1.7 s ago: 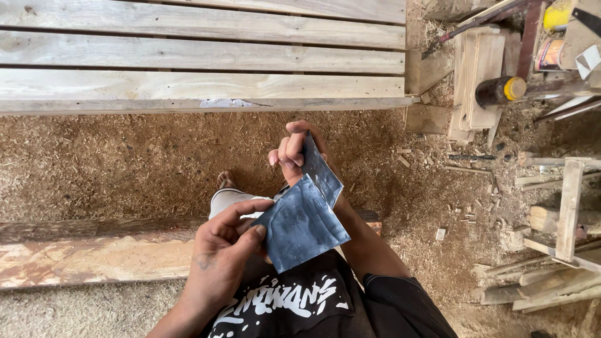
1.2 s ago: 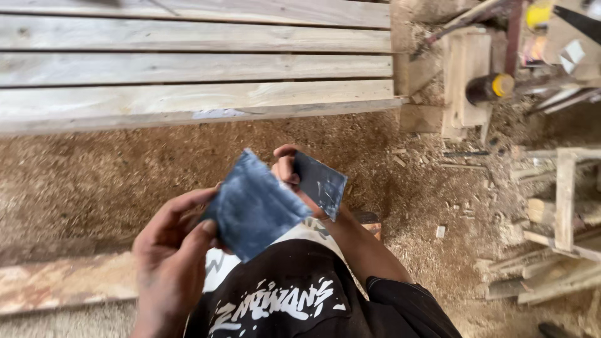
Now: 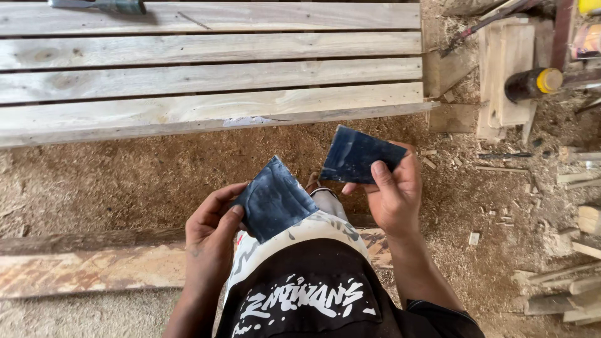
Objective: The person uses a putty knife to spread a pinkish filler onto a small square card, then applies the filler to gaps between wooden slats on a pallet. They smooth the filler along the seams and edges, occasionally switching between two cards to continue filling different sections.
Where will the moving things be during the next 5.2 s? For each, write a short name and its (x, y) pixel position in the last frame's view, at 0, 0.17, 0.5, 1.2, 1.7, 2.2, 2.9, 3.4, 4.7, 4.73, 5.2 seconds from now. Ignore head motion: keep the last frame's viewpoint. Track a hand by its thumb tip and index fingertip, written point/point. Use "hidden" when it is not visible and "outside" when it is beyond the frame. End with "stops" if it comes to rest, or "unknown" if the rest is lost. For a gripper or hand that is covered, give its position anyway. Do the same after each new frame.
blue square scraper card: (274, 199) (269, 196) (252, 198) (279, 169) (286, 154) (348, 147) (422, 156) (441, 155) (417, 159) (416, 158) (401, 157)
scratched dark blue scraper card: (362, 157) (363, 162) (336, 191) (331, 163) (351, 195) (397, 154) (456, 172) (446, 182) (448, 168) (445, 169) (406, 188)
left hand: (239, 207)/(245, 187) (235, 207)/(240, 186) (219, 193)/(228, 178) (249, 156)/(265, 147) (255, 143)/(273, 132) (319, 133)/(338, 121) (396, 138)/(414, 130) (417, 138)/(432, 130) (394, 136)/(414, 133) (394, 136)/(413, 133) (380, 135)/(399, 132)
right hand: (379, 163)/(381, 153) (375, 171)/(377, 164) (352, 184)/(350, 177) (347, 164)/(344, 155) (363, 192)/(357, 194) (418, 156)/(417, 155) (476, 171)/(475, 172) (465, 188)/(460, 183) (470, 172)/(471, 167) (467, 174)/(468, 169) (432, 198)/(427, 191)

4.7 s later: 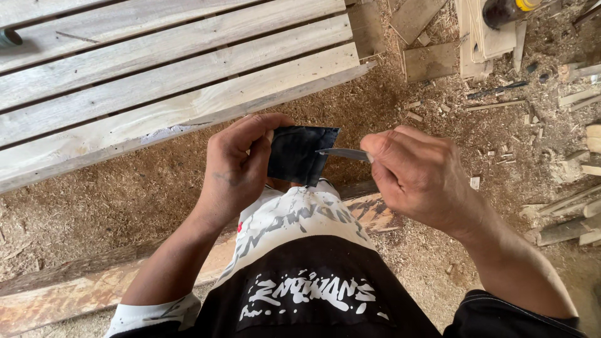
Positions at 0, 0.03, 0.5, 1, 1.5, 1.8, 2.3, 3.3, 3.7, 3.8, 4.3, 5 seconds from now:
blue square scraper card: (300, 154) (300, 154) (290, 153) (276, 150) (262, 142) (306, 154) (336, 169) (344, 167) (408, 88) (425, 65) outside outside
scratched dark blue scraper card: (344, 154) (342, 156) (315, 181) (372, 153) (445, 86) (452, 53) (410, 47) (394, 25) outside (492, 1) outside outside
left hand: (269, 136)/(290, 126) (269, 135)/(290, 127) (260, 135)/(281, 126) (241, 128)/(262, 120) (239, 159)/(236, 136) (291, 167)/(283, 153) (329, 181)/(319, 174) (338, 174)/(328, 169) (395, 91)/(388, 85) (408, 67)/(401, 60) outside outside
right hand: (372, 152)/(365, 150) (370, 155)/(363, 152) (346, 184)/(335, 180) (393, 148)/(395, 149) (453, 96)/(456, 77) (457, 58)/(453, 47) (416, 51)/(413, 46) (403, 21)/(395, 19) outside outside outside outside

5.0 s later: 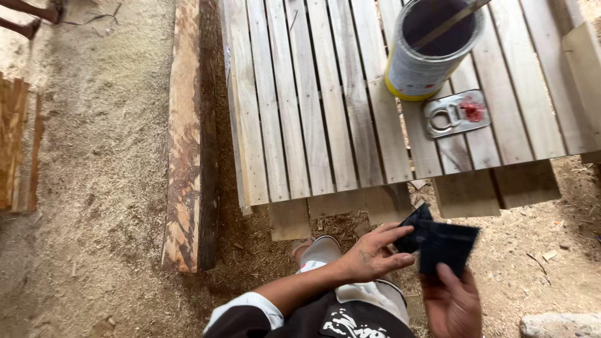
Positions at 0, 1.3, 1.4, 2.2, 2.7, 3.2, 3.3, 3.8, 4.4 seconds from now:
blue square scraper card: (412, 226) (391, 166) (393, 165) (388, 108) (375, 113) (349, 118) (350, 117) (334, 132) (380, 99)
scratched dark blue scraper card: (446, 248) (439, 166) (441, 163) (427, 134) (389, 125) (368, 140) (367, 139) (347, 159) (388, 127)
wooden stir stick: (451, 23) (451, 23) (451, 23) (451, 23) (451, 23) (426, 19) (430, 19) (451, 15) (477, 10)
left hand: (405, 256)/(405, 228) (388, 181)/(405, 175) (393, 181)/(409, 172) (395, 132)/(393, 123) (371, 123)/(370, 129) (337, 134)/(342, 136) (337, 132)/(341, 134) (318, 143)/(322, 147) (355, 105)/(366, 112)
right hand: (447, 271)/(451, 255) (482, 180)/(474, 181) (483, 173)/(474, 175) (576, 33)/(578, 31) (496, 9)/outside outside (460, 5)/(460, 2) (426, 25)/(428, 23) outside

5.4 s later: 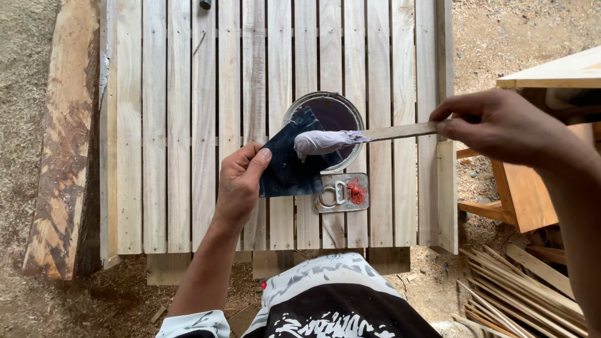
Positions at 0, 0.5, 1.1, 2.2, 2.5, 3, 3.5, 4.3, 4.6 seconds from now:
blue square scraper card: (297, 150) (298, 171) (303, 200) (318, 199) (305, 195) (291, 180) (280, 186) (316, 234) (323, 270)
scratched dark blue scraper card: (293, 185) (296, 211) (297, 236) (315, 237) (308, 235) (292, 215) (292, 212) (383, 234) (435, 230)
wooden stir stick: (376, 135) (380, 147) (405, 172) (396, 222) (380, 213) (403, 151) (329, 117) stops
left hand: (267, 149)/(276, 163) (264, 171)/(278, 171) (270, 193)/(280, 198) (280, 203)/(297, 204) (271, 202)/(288, 200) (256, 188)/(271, 183) (248, 201)/(261, 193) (287, 257)/(293, 252) (297, 289)/(303, 282)
right hand: (439, 128)/(440, 129) (451, 140)/(449, 137) (502, 172)/(511, 184) (477, 221)/(480, 233) (454, 223)/(457, 216) (479, 178)/(475, 169) (374, 153)/(374, 150) (392, 245)/(387, 233) (454, 236)/(458, 236)

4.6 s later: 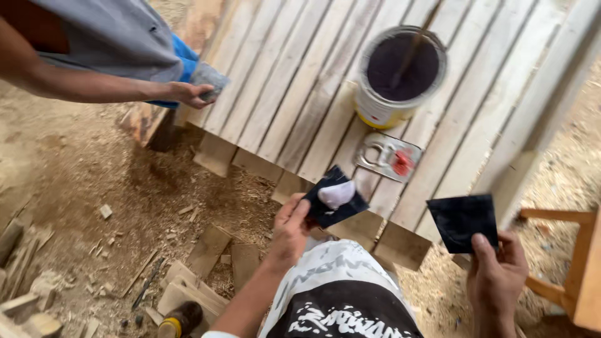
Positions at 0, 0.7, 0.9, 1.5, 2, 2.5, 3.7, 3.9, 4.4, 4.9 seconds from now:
blue square scraper card: (334, 197) (318, 210) (309, 208) (307, 208) (311, 211) (327, 199) (354, 182) (354, 187) (359, 185) (362, 172)
scratched dark blue scraper card: (464, 223) (419, 175) (413, 170) (407, 165) (412, 165) (428, 177) (386, 184) (401, 182) (399, 211) (375, 185)
left hand: (304, 200)/(312, 196) (294, 205)/(301, 206) (286, 205)/(293, 205) (283, 206)/(292, 206) (287, 208)/(296, 207) (307, 197)/(315, 198) (332, 181)/(342, 182) (332, 182)/(342, 181) (341, 181)/(352, 182) (343, 168)/(354, 172)
right hand: (482, 236)/(487, 238) (430, 183)/(427, 178) (420, 177)/(418, 172) (416, 177)/(413, 170) (420, 171)/(417, 167) (438, 180)/(437, 174) (403, 193)/(402, 192) (416, 186)/(414, 184) (406, 210)/(405, 207) (389, 200)/(381, 190)

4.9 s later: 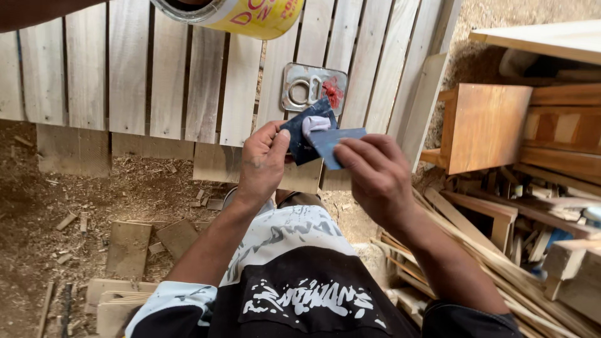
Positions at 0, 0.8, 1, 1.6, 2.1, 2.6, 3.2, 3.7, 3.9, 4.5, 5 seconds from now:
blue square scraper card: (308, 131) (295, 134) (293, 136) (291, 131) (290, 137) (291, 140) (291, 146) (287, 144) (288, 144) (297, 145) (297, 151)
scratched dark blue scraper card: (335, 146) (310, 150) (298, 153) (312, 139) (310, 146) (310, 148) (293, 168) (294, 169) (289, 159) (317, 163) (316, 172)
left hand: (286, 133)/(298, 133) (271, 130)/(283, 126) (268, 135)/(281, 131) (264, 136)/(278, 132) (264, 140)/(278, 134) (262, 143)/(275, 138) (264, 150)/(277, 145) (260, 144)/(274, 139) (261, 147)/(275, 140) (269, 146)/(283, 141) (271, 153)/(285, 147)
right hand: (354, 159)/(345, 151) (338, 137)/(326, 142) (331, 145)/(315, 145) (327, 143)/(315, 141) (325, 145)/(314, 148) (320, 144)/(313, 150) (322, 155)/(311, 162) (321, 156)/(315, 162) (310, 154)/(305, 159) (328, 151)/(324, 159) (324, 164)/(324, 168)

